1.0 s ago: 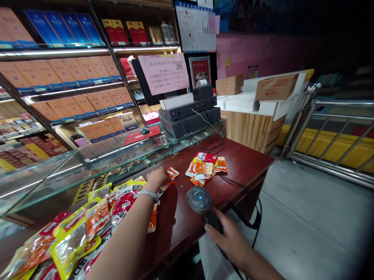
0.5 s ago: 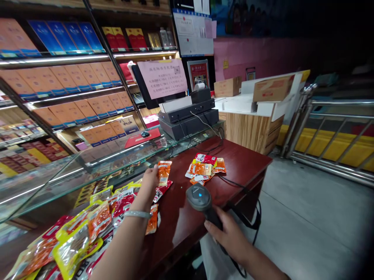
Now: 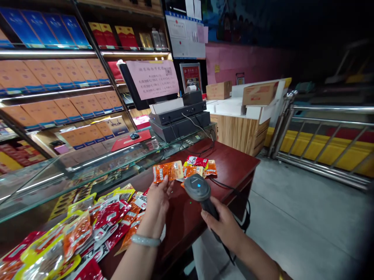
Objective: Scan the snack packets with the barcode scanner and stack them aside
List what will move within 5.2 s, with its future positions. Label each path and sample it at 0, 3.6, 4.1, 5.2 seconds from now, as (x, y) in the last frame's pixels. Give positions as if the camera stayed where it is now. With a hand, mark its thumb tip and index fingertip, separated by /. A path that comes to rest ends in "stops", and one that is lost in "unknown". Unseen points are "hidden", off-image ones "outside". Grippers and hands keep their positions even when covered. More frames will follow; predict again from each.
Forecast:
gray barcode scanner: (202, 194) (207, 188) (201, 197) (184, 222)
orange snack packet: (130, 233) (130, 233) (130, 233) (135, 241)
left hand: (169, 176)/(164, 175) (177, 204)/(176, 194) (141, 242)/(139, 226) (132, 256)/(121, 249)
right hand: (197, 210)/(196, 205) (201, 202)/(207, 206) unknown

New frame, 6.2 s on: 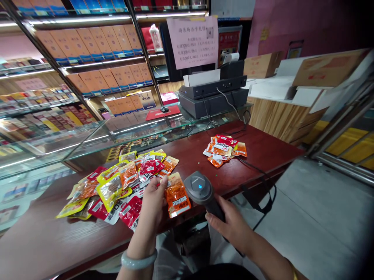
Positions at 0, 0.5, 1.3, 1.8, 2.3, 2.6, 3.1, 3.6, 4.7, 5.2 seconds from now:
gray barcode scanner: (204, 194) (205, 194) (207, 189) (229, 176) (228, 180) (219, 184) (218, 187) (215, 178) (232, 173) (210, 189)
orange snack packet: (176, 194) (180, 180) (187, 165) (214, 142) (225, 138) stops
orange snack packet: (168, 165) (168, 165) (168, 165) (168, 165) (168, 165) (170, 163) (183, 170) (195, 163) (222, 150) (222, 150)
left hand: (169, 174)/(163, 184) (177, 181)/(172, 178) (182, 172)/(178, 168) (208, 144)/(208, 138) (197, 164)/(190, 152) (188, 174)/(180, 164) (182, 180)/(177, 171) (195, 171)/(192, 165) (212, 148)/(207, 140) (150, 223)/(147, 207)
right hand: (202, 214)/(201, 206) (203, 213)/(202, 208) (204, 207)/(198, 195) (227, 189)/(222, 178) (223, 193)/(221, 192) (217, 197)/(214, 190) (216, 202)/(211, 192) (212, 195)/(209, 189) (227, 185)/(224, 175) (208, 205)/(210, 208)

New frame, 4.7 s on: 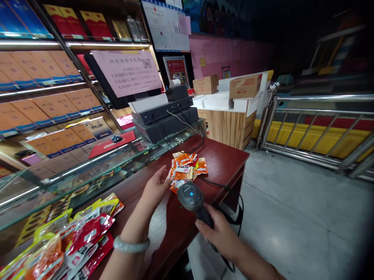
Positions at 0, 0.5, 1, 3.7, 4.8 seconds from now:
gray barcode scanner: (195, 202) (174, 236) outside hidden (166, 258)
red and white snack packet: outside outside outside (191, 191) (191, 191)
red and white snack packet: hidden (95, 263) (95, 263) (102, 254) (134, 247)
left hand: (173, 176)/(167, 167) outside outside (133, 246)/(123, 231) (131, 256)/(122, 260)
right hand: (190, 222)/(188, 207) (172, 264)/(179, 263) outside unknown

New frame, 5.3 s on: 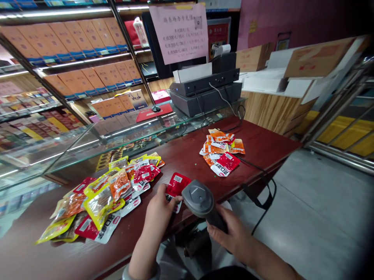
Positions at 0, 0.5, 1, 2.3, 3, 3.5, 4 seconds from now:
gray barcode scanner: (203, 205) (215, 193) (222, 189) (209, 199) (200, 196) (208, 173) (204, 152)
red and white snack packet: (177, 189) (204, 160) (211, 150) (211, 150) (211, 150) (211, 150) hidden
red and white snack packet: (145, 176) (145, 176) (145, 176) hidden (173, 179) (187, 159) hidden
left hand: (174, 197)/(168, 194) (205, 160)/(198, 162) unknown
right hand: (202, 227)/(203, 224) (211, 216)/(205, 197) (219, 206)/(215, 197) (206, 218)/(206, 212) (198, 219)/(201, 214) (204, 189)/(205, 183) (196, 158)/(206, 165)

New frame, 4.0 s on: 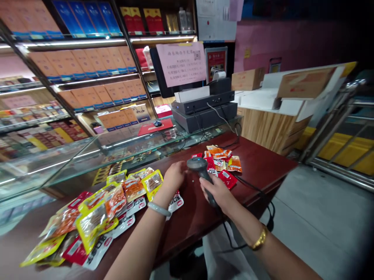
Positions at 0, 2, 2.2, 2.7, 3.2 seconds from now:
gray barcode scanner: (200, 171) (205, 176) (208, 178) (198, 195) (197, 196)
yellow snack packet: (153, 184) (193, 154) (193, 160) stops
red and white snack packet: (175, 202) (175, 202) (175, 202) (172, 194) (175, 185)
left hand: (183, 170)/(184, 163) (191, 157)/(189, 155) (183, 162)/(183, 159) (176, 200)/(166, 201) (178, 193)/(172, 192)
right hand: (192, 177)/(202, 184) (198, 188)/(203, 190) (202, 189)/(208, 193) (195, 212)/(196, 205) (193, 215)/(193, 206)

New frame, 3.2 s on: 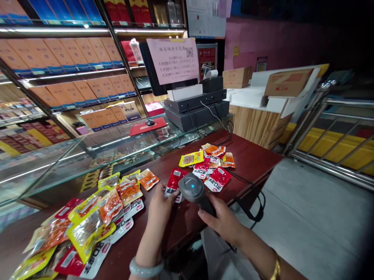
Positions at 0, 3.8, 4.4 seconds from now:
gray barcode scanner: (196, 193) (207, 189) (188, 203)
red and white snack packet: (174, 184) (209, 157) (209, 157)
red and white snack packet: (131, 210) (131, 210) (154, 204)
left hand: (176, 192)/(170, 191) (172, 193)/(170, 183) (174, 229)/(168, 208)
right hand: (194, 212)/(193, 203) (203, 203)/(202, 200) (185, 222)/(184, 216)

